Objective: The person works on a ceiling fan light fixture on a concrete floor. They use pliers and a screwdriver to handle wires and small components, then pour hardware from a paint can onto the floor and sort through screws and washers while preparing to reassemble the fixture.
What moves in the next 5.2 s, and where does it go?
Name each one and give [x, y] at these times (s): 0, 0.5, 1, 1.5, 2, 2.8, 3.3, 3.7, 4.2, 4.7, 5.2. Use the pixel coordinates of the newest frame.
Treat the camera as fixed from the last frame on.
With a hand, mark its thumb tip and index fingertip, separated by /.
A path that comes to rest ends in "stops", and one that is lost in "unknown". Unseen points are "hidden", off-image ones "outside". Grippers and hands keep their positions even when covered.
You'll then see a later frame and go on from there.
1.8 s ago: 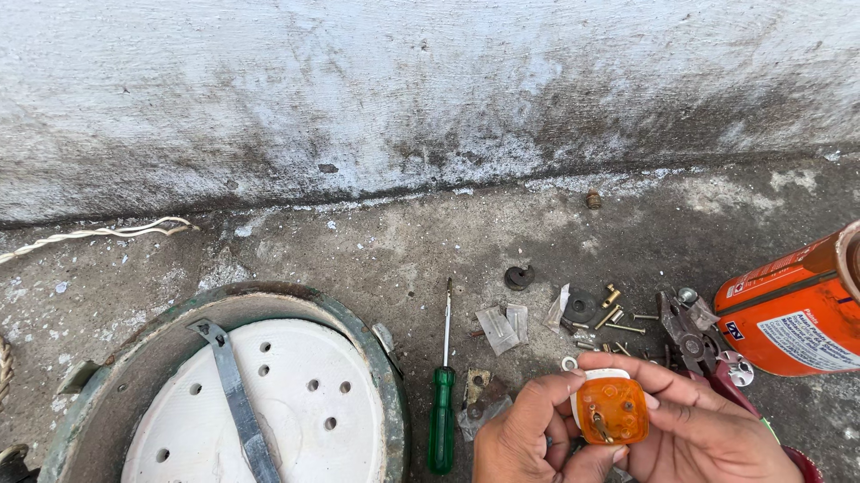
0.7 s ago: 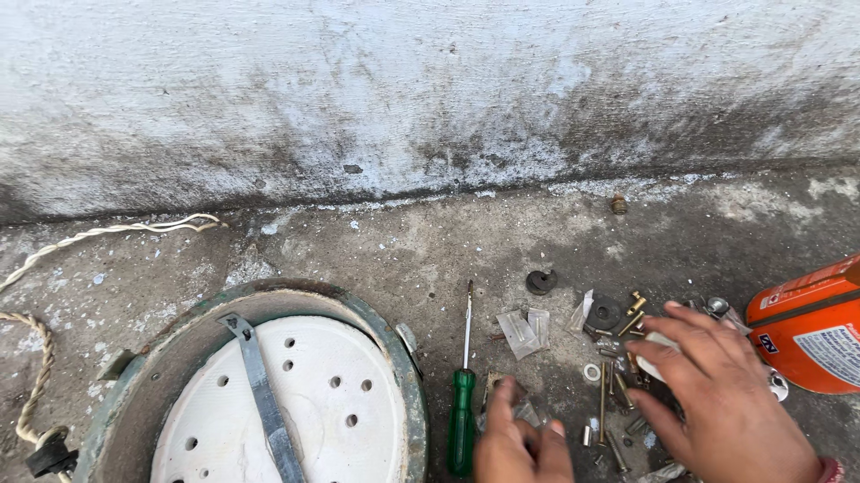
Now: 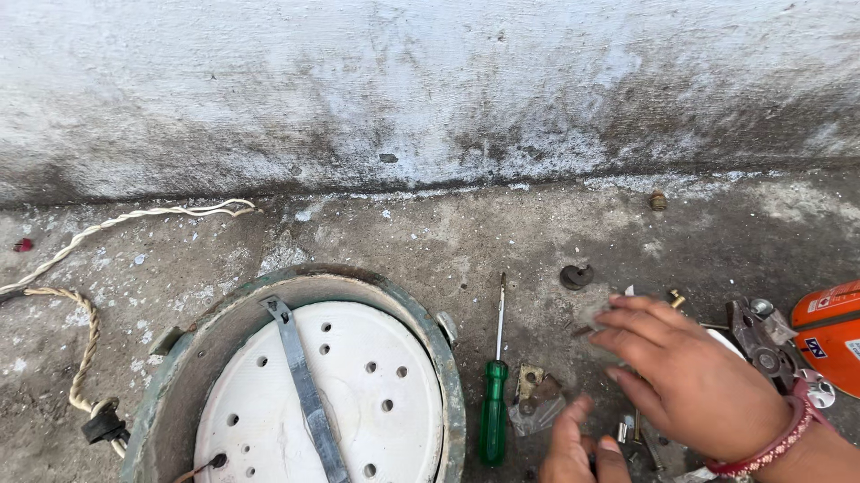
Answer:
pliers with red and green handles: [786, 382] [786, 382] [786, 382] [722, 367] [603, 351] [571, 358] [558, 377] [555, 373] [620, 390] [612, 375] [612, 375]
small clear plastic packet: [537, 412] [594, 347] [631, 339] [631, 339] hidden hidden hidden hidden hidden hidden hidden
left hand: [603, 448]/[582, 410] [576, 443]/[567, 423] [532, 390]/[529, 377] [531, 386]/[526, 378] [558, 376]/[566, 363] [576, 412]/[578, 370] [539, 355]/[539, 332] [555, 403]/[522, 389] [628, 448]/[591, 440] [525, 411]/[522, 371] [518, 386]/[541, 378]
right hand: [616, 381]/[598, 340] [620, 368]/[618, 347] [724, 406]/[771, 328] [664, 383]/[705, 322] [657, 319]/[634, 291] [671, 458]/[659, 426] [682, 443]/[683, 428] [764, 403]/[753, 394] [672, 409]/[665, 396] [571, 412]/[557, 399] [621, 409]/[578, 408]

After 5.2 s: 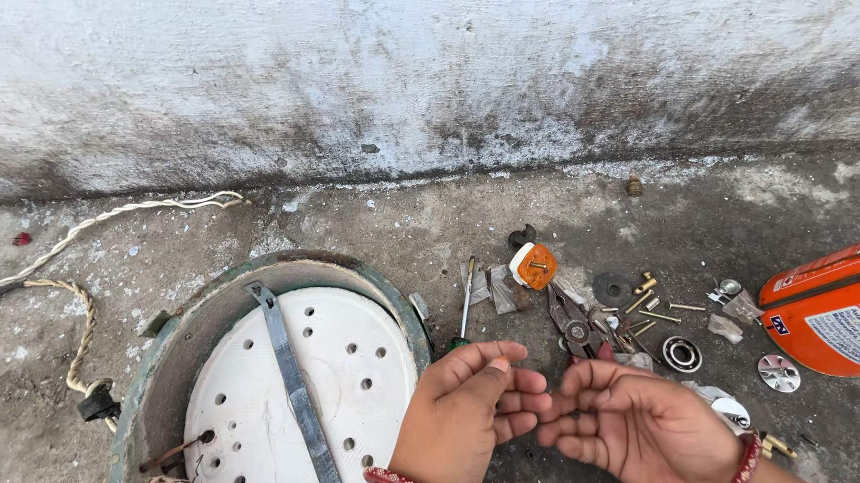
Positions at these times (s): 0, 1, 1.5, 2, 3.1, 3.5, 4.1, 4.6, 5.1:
pliers with red and green handles: [590, 354] [590, 354] [590, 354] [590, 354] [590, 354] [590, 354] [590, 354] [630, 334] [564, 296]
left hand: [498, 362]/[522, 355] [517, 408]/[516, 390] [523, 428]/[508, 388] [378, 358]/[364, 300] [180, 330]/[183, 293] [177, 323]/[175, 292] [313, 434]/[330, 385] [313, 478]/[335, 453] [307, 414]/[297, 321]
right hand: [598, 383]/[558, 384] [551, 469]/[543, 451] [546, 429]/[537, 410] [511, 431]/[507, 398] [439, 432]/[452, 434] [456, 421]/[467, 417] [540, 334]/[564, 320] [657, 412]/[673, 359] [607, 367]/[617, 335]

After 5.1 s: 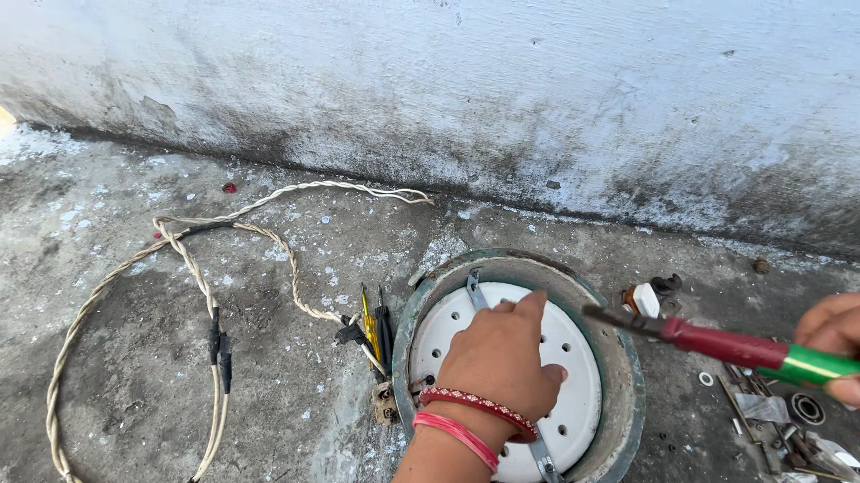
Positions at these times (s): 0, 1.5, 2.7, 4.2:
pliers with red and green handles: [719, 345] [612, 414] [588, 418] [615, 407]
left hand: [551, 381]/[531, 310] [596, 394]/[580, 373] [565, 454]/[555, 422] [579, 457]/[559, 436]
right hand: [764, 406]/[765, 385] [661, 355]/[677, 336] [638, 389]/[618, 323] [653, 341]/[622, 323]

